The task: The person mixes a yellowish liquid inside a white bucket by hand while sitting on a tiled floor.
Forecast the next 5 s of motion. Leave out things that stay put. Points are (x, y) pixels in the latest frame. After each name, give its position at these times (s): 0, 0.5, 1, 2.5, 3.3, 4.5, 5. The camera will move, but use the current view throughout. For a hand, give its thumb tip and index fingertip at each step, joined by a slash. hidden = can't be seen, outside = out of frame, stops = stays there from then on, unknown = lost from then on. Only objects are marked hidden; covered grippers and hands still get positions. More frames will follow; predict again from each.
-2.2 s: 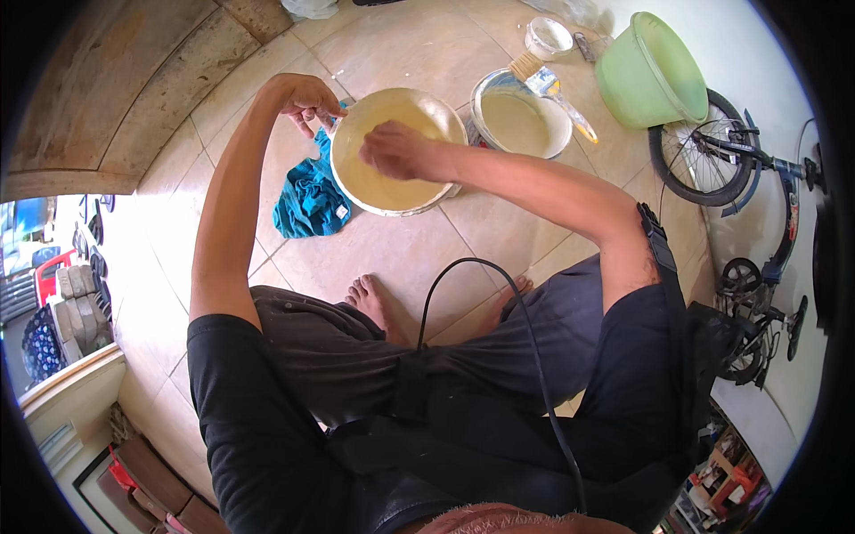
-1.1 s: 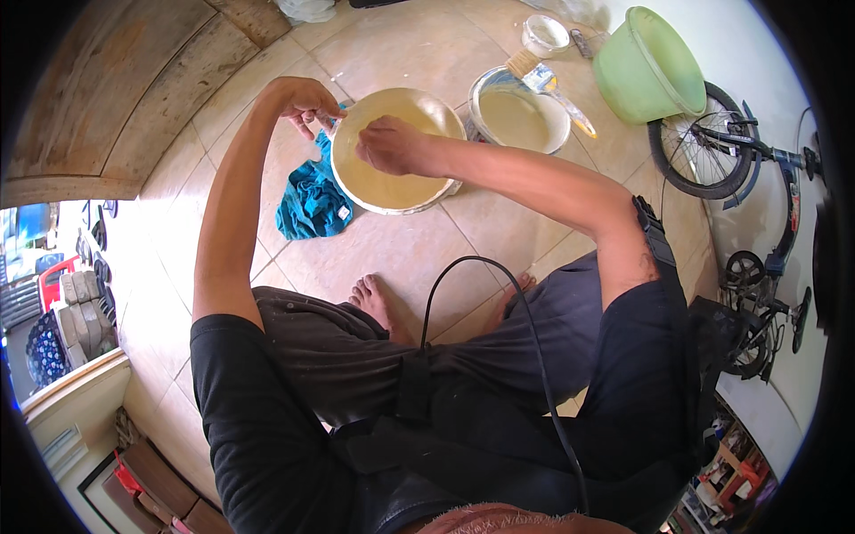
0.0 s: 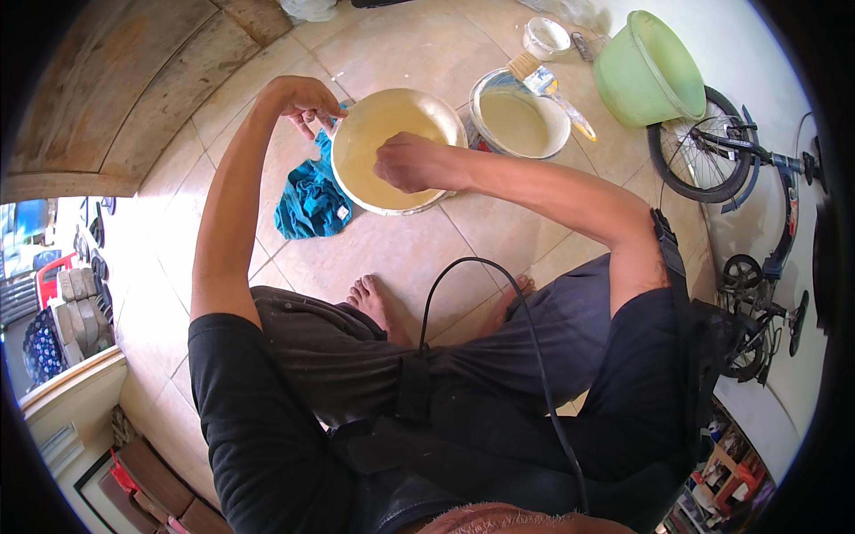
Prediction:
right hand: (394, 176)/(396, 177) (398, 178)/(403, 178) (409, 157)/(413, 160) (415, 139)/(421, 142) (389, 146)/(395, 148) (392, 145)/(396, 147) (378, 152)/(382, 153)

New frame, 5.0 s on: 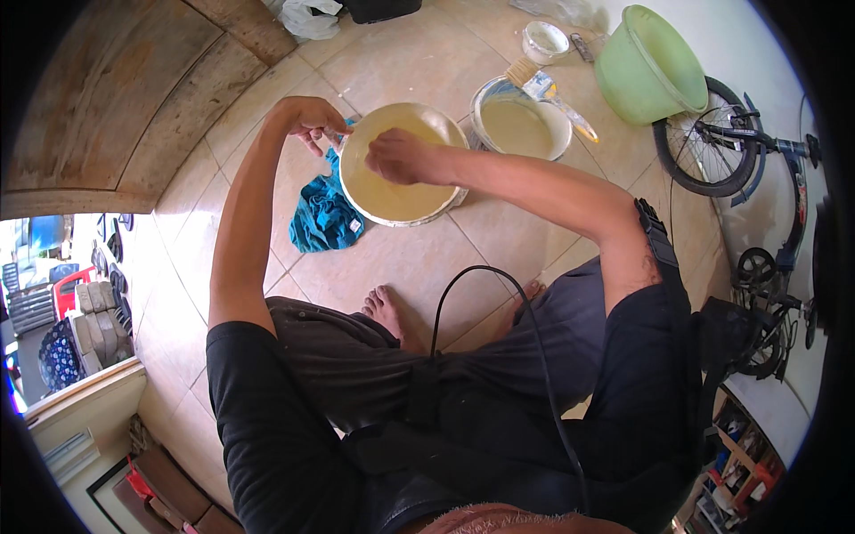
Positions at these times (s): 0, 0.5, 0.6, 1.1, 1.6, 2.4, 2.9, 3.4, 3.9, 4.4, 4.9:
right hand: (385, 166)/(388, 167) (394, 168)/(394, 168) (396, 156)/(395, 156) (389, 161)/(387, 160) (390, 164)/(390, 163) (414, 172)/(412, 172) (413, 156)/(417, 157) (403, 145)/(408, 145) (400, 149)/(400, 149) (394, 156)/(396, 153) (389, 164)/(389, 165)

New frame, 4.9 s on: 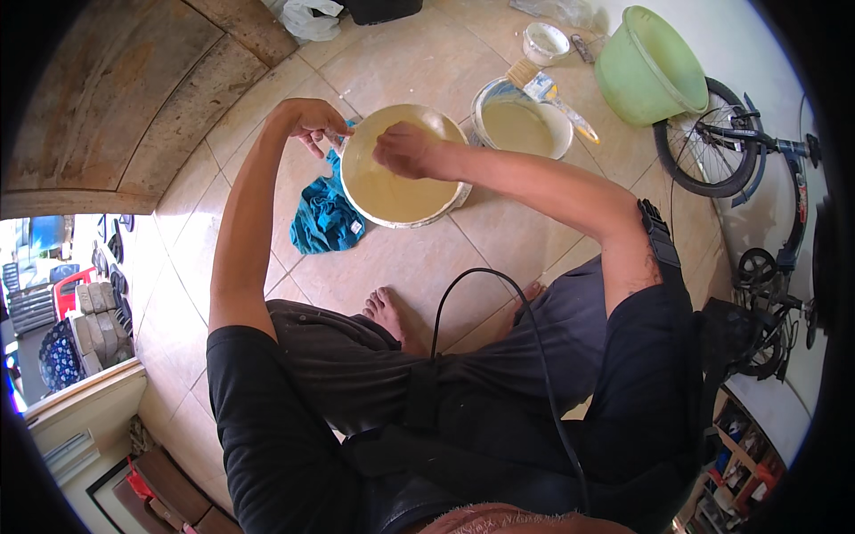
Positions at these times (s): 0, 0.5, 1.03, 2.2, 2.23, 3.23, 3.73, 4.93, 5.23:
white bucket of yellowish liquid: (405, 166) (403, 166) (404, 166) (400, 167) (399, 168) (404, 167) (400, 167) (387, 168) (393, 168)
left hand: (350, 133)/(349, 138) (349, 134)/(347, 140) (351, 134)/(349, 138) (347, 134)/(345, 139) (345, 136)/(342, 141) (349, 134)/(347, 139) (347, 132)/(343, 137) (335, 134)/(330, 141) (342, 132)/(337, 138)
right hand: (387, 166)/(387, 167) (385, 165)/(387, 165) (391, 157)/(395, 157) (401, 158)/(403, 158) (410, 156)/(411, 157) (394, 161)/(393, 158) (378, 161)/(384, 159) (393, 170)/(391, 166) (377, 170)/(376, 166)

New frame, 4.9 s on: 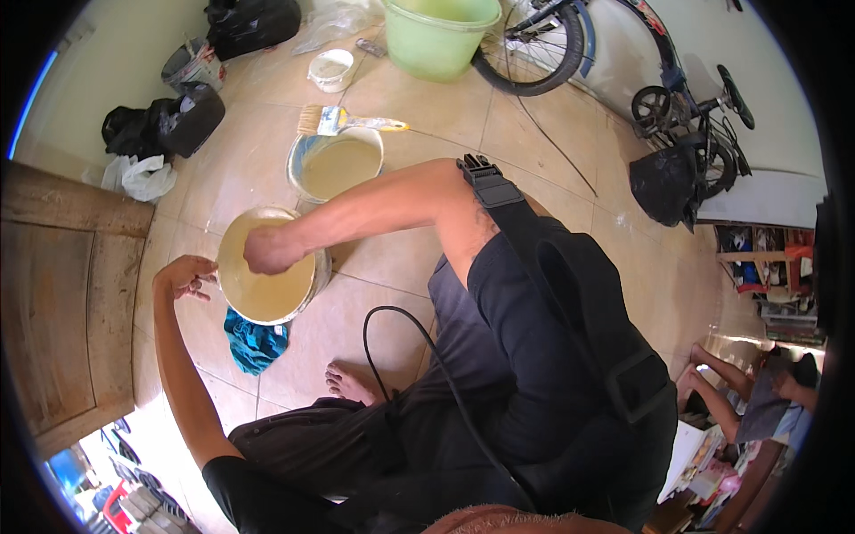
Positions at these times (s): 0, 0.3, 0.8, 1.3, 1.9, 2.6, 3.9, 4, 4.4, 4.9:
thin stirring stick: hidden (292, 276) hidden hidden hidden (258, 271) (258, 251) (260, 249) (282, 219) hidden
right hand: (273, 266)/(271, 264) (261, 275)/(259, 271) (271, 286)/(266, 283) (272, 288)/(272, 283) (264, 282)/(264, 277) (264, 259)/(265, 255) (262, 237)/(264, 235) (266, 229)/(269, 227) (285, 198)/(288, 192) (268, 252)/(273, 249)

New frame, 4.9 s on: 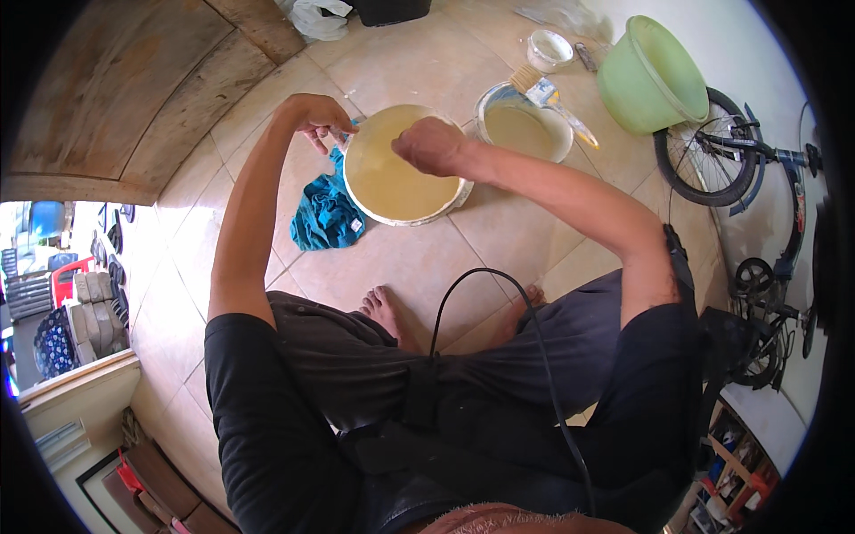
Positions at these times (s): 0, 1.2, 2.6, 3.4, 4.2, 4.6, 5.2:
right hand: (409, 153)/(415, 154) (412, 149)/(416, 150) (442, 123)/(446, 127) (414, 182)/(417, 184) (396, 153)/(398, 155) (395, 183)/(397, 183) (393, 178)/(387, 173)

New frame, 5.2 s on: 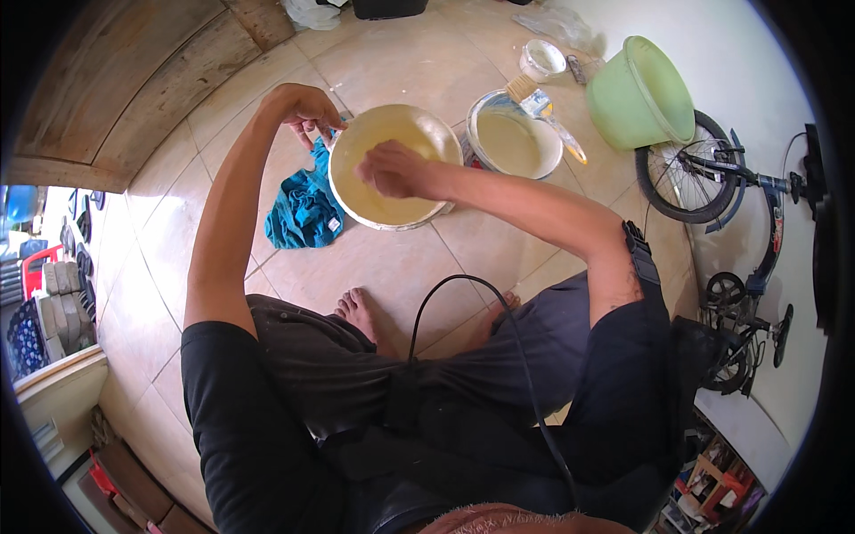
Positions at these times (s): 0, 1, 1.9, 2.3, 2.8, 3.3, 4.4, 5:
white bucket of yellowish liquid: (394, 166) (391, 168) (390, 166) (391, 167) (393, 166) (395, 165) (391, 173) (412, 191)
left hand: (344, 127)/(339, 132) (339, 129)/(335, 134) (340, 130)/(337, 134) (341, 129)/(337, 134) (343, 129)/(340, 132) (345, 127)/(340, 133) (341, 134)/(336, 147) (357, 164)/(352, 181)
right hand: (373, 179)/(368, 174) (381, 198)/(373, 195) (407, 161)/(403, 158) (381, 154)/(380, 150) (375, 153)/(378, 153) (370, 167)/(365, 164) (422, 144)/(426, 144) (424, 170)/(426, 164)

